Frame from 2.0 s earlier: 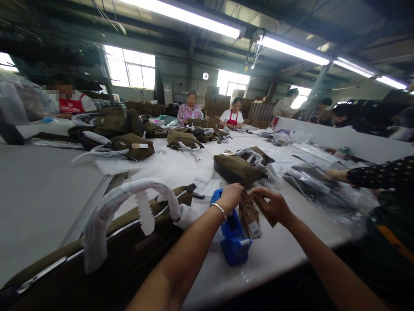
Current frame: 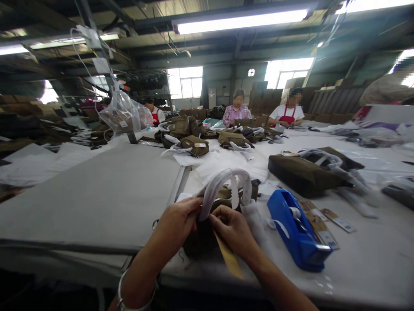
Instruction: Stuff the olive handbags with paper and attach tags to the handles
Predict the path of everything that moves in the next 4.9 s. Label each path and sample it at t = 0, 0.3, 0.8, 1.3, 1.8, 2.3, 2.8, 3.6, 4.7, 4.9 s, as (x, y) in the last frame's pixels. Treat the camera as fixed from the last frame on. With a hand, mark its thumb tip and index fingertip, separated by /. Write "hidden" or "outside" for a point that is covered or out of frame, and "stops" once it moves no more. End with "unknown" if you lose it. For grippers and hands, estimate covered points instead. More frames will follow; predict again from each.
brown cardboard hang tag: (228, 255) (233, 256) (220, 243) (220, 243) (220, 244) (221, 244) (220, 246) (214, 241) stops
left hand: (199, 209)/(212, 208) (202, 207)/(212, 201) (182, 207)/(183, 205) (211, 227)/(222, 223) (205, 220)/(210, 213) (202, 221)/(209, 214) (205, 222)/(212, 216) (210, 225)/(216, 222) (205, 226)/(212, 230) (204, 223)/(212, 225)
right hand: (208, 216)/(212, 224) (208, 219)/(206, 223) (221, 221)/(219, 211) (224, 228)/(214, 212) (212, 235)/(204, 232) (221, 226)/(214, 223) (216, 234)/(210, 230) (220, 224)/(218, 219) (222, 221)/(210, 220) (221, 221)/(210, 220)

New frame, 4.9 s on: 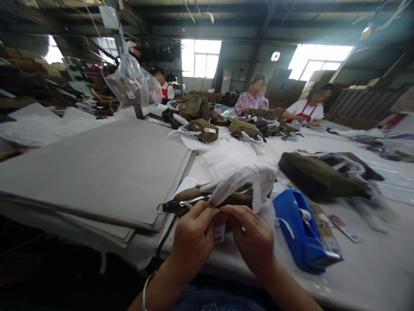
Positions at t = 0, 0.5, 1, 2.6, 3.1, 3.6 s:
olive handbag with white-wrapped handles: (223, 206) (223, 206) (223, 211) (215, 198) (223, 192) (347, 107)
brown cardboard hang tag: (220, 230) (211, 238) (195, 203) (198, 172) hidden hidden
left hand: (214, 212)/(223, 216) (189, 216)/(154, 195) (188, 185)/(190, 189) (190, 190)/(183, 183) unknown
right hand: (233, 213)/(222, 211) (274, 205)/(277, 194) (259, 178)/(256, 174) (223, 176)/(229, 165) (254, 189)/(256, 180) (320, 152)/(313, 146)

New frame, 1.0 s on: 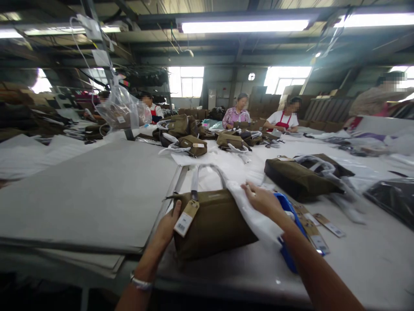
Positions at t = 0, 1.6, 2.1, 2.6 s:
olive handbag with white-wrapped handles: (213, 223) (204, 208) (212, 202) (293, 121)
brown cardboard hang tag: (186, 219) (188, 188) hidden hidden
left hand: (178, 202)/(182, 206) (180, 206)/(174, 200) unknown
right hand: (243, 187)/(242, 183) (211, 188)/(217, 177) (240, 197)/(243, 189) (284, 159)/(279, 155)

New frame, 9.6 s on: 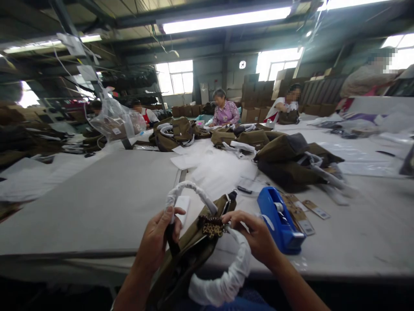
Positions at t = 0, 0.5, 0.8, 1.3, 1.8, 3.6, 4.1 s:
olive handbag with white-wrapped handles: (191, 255) (192, 245) (189, 236) (190, 224) (187, 229) (192, 222) (187, 226)
left hand: (174, 208)/(184, 215) (178, 199)/(185, 205) (166, 195)/(174, 201) (159, 189)/(167, 192) (162, 192)/(171, 195) (193, 194)/(194, 193) (165, 187)/(165, 185)
right hand: (232, 224)/(232, 231) (225, 248)/(204, 216) (224, 209)/(219, 202) (245, 213)/(243, 204) (229, 218)/(221, 203) unknown

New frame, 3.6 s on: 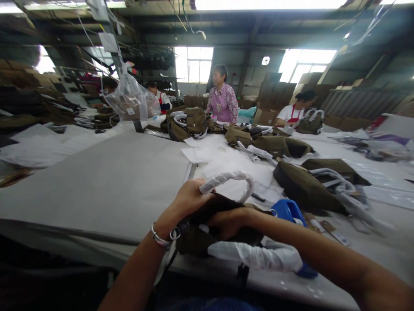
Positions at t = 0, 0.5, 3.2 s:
left hand: (215, 195)/(215, 194) (191, 184)/(188, 181) (227, 255)/(229, 243)

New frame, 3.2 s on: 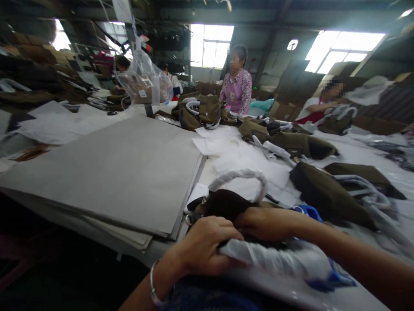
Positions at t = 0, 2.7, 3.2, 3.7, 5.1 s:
olive handbag with white-wrapped handles: (236, 226) (271, 241) (267, 239) (269, 248) (244, 243)
black shoulder strap: hidden (154, 190) (151, 187) (129, 197) hidden
right hand: (241, 232)/(240, 238) (261, 282)/(260, 284) (253, 276)/(254, 279) (268, 272)/(273, 274) unknown

